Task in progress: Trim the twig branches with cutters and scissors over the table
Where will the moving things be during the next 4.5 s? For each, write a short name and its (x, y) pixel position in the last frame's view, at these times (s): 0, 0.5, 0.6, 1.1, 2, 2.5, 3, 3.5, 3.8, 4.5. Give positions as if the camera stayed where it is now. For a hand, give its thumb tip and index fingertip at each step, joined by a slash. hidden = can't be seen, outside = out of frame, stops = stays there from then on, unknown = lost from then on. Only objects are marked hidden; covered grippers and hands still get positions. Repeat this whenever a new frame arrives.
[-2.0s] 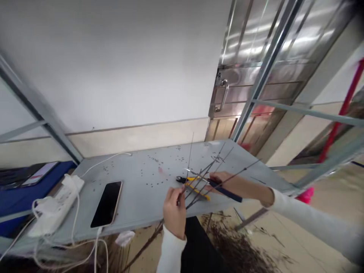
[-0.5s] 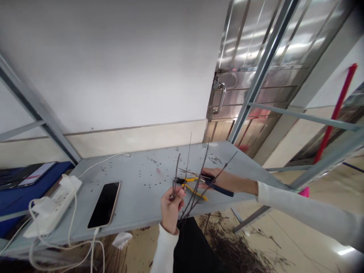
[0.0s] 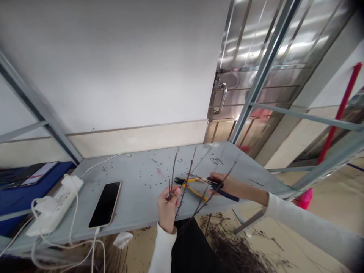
brown twig branches: (180, 205) (181, 208) (180, 207) (173, 198) (171, 199) (172, 202) (172, 202) (168, 197) (167, 196) (178, 206)
yellow-handled cutters: (189, 185) (189, 185) (189, 185) (189, 183) (193, 175) (192, 175) (192, 175) (189, 178) (186, 180) (192, 186)
dark blue-handled scissors: (216, 187) (226, 179) stops
left hand: (180, 187)/(178, 187) (175, 185)/(174, 185) (174, 185)/(173, 184) (174, 185)/(172, 186) (172, 189)/(171, 188) (175, 189)/(173, 189) (176, 190)/(173, 190) (180, 190)/(177, 193) (176, 188)/(174, 190) (175, 190)/(175, 190)
right hand: (208, 191)/(213, 186) (226, 181)/(230, 181) (223, 179)/(227, 178) (196, 197)/(193, 180) (201, 188)/(191, 177) (201, 187)/(191, 176) (199, 185)/(191, 175) (194, 180)/(190, 175) (190, 191)/(186, 184) (198, 204)/(190, 194)

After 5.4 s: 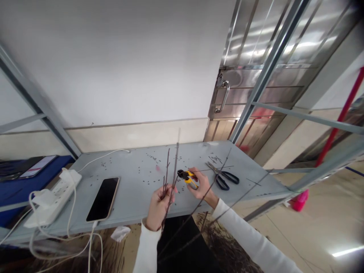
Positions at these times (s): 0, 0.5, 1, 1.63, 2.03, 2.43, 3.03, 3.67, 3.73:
brown twig branches: (169, 200) (166, 200) (166, 202) (162, 201) (166, 203) (165, 202) (159, 203) stops
yellow-handled cutters: (189, 178) (187, 186) (189, 180) (190, 179) (189, 190) (189, 184) (191, 182) (187, 179) (187, 179)
left hand: (176, 186)/(177, 192) (167, 185)/(169, 190) (171, 187)/(172, 192) (171, 187)/(169, 195) (174, 186)/(172, 196) (171, 186)/(170, 194) (169, 190)/(165, 197) (172, 195)/(169, 199) (172, 195)/(168, 199)
right hand: (190, 186)/(187, 174) (200, 203)/(188, 195) (193, 195)/(187, 182) (196, 188)/(189, 175) (193, 205)/(188, 200) (194, 198)/(188, 188) (197, 192)/(191, 178) (191, 191)/(184, 177) (191, 191)/(184, 177)

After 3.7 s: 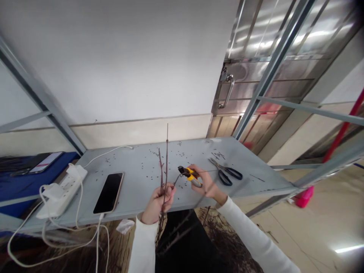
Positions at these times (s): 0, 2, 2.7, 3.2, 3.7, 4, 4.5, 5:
brown twig branches: (164, 199) (170, 199) (163, 190) (164, 192) (168, 190) (172, 187) (175, 190) (172, 189)
yellow-handled cutters: (190, 174) (200, 195) (293, 224) (248, 176) (195, 177) (192, 173) (196, 175) (196, 175)
left hand: (175, 189)/(171, 193) (178, 188)/(175, 195) (165, 179)/(166, 184) (166, 179)/(166, 186) (165, 179)/(166, 186) (165, 181)/(168, 187) (168, 184)/(168, 187) (168, 179)/(172, 180)
right hand: (194, 186)/(187, 173) (211, 211)/(201, 205) (246, 179)/(252, 177) (239, 184)/(223, 172) (195, 182)/(200, 176) (191, 178)/(197, 172) (194, 174)/(191, 169) (180, 157)/(177, 158)

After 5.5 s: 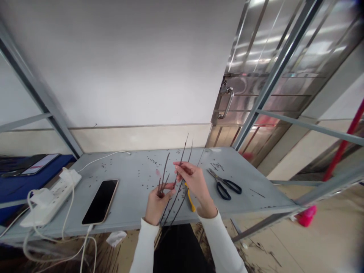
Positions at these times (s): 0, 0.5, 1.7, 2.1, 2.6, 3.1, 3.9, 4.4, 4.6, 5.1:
brown twig branches: (170, 199) (168, 195) (169, 195) (169, 196) (169, 198) (170, 199) (173, 197) (175, 196) (175, 196) (180, 194)
dark blue-handled scissors: (224, 184) (222, 183) hidden (205, 164) (213, 155) (210, 175) (216, 173) (216, 171) (216, 172) (216, 175)
left hand: (174, 190)/(173, 187) (172, 184)/(171, 182) (171, 189)/(172, 188) (171, 194)/(172, 194) (171, 195)/(172, 195) (173, 196)/(173, 197) (174, 197)/(176, 197) (175, 196)/(174, 208) (175, 196)/(177, 201) (187, 192)/(188, 180)
right hand: (177, 167)/(174, 165) (230, 185)/(230, 182) unknown

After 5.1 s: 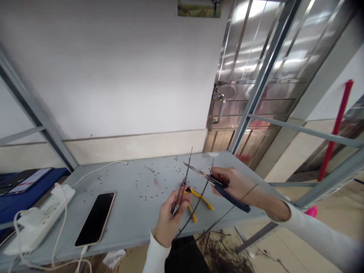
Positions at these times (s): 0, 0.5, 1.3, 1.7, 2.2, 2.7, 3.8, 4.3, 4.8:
brown twig branches: (180, 205) (182, 201) (192, 202) (190, 201) (184, 199) (185, 201) (176, 202) stops
yellow-handled cutters: (195, 197) (195, 197) (195, 197) (195, 197) (195, 197) (195, 197) (195, 197) (192, 190) (200, 187)
dark blue-handled scissors: (215, 183) (216, 184) (227, 189) (228, 187) (224, 186) (221, 188) (227, 200) stops
left hand: (187, 203)/(187, 189) (186, 190)/(187, 187) (193, 201)/(195, 190) (192, 199)/(194, 189) (189, 193)/(192, 192) (186, 194)/(189, 192) (177, 195)/(178, 193) (174, 198)/(176, 194) (174, 199)/(178, 194)
right hand: (213, 188)/(221, 185) (208, 186)/(220, 184) (215, 191)/(228, 187) (218, 186)/(235, 185) (210, 190)/(220, 182) (208, 191)/(222, 187) (202, 199)/(205, 193) (197, 198)/(196, 192) (205, 194)/(197, 181)

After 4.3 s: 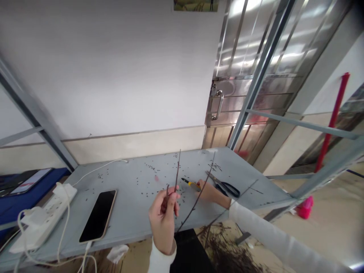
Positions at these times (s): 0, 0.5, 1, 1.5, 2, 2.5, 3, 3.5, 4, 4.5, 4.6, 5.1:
left hand: (175, 193)/(177, 189) (175, 193)/(179, 190) (178, 195)/(181, 191) (184, 195)/(187, 195) (177, 191)/(178, 189) (179, 191)/(181, 188) (177, 191)/(180, 190) (180, 188)/(183, 191) (173, 187)/(177, 190) (180, 190)/(185, 192) (179, 189)/(184, 191) (179, 191)/(181, 189)
right hand: (197, 194)/(196, 188) (205, 189)/(197, 176) (204, 190)/(197, 177) (201, 180)/(196, 170) (200, 190)/(194, 179) (210, 212)/(199, 200) (204, 198)/(196, 184) (206, 182)/(201, 173) (198, 193)/(194, 185) (217, 215)/(204, 205) (215, 213)/(203, 203) (211, 194)/(202, 181)

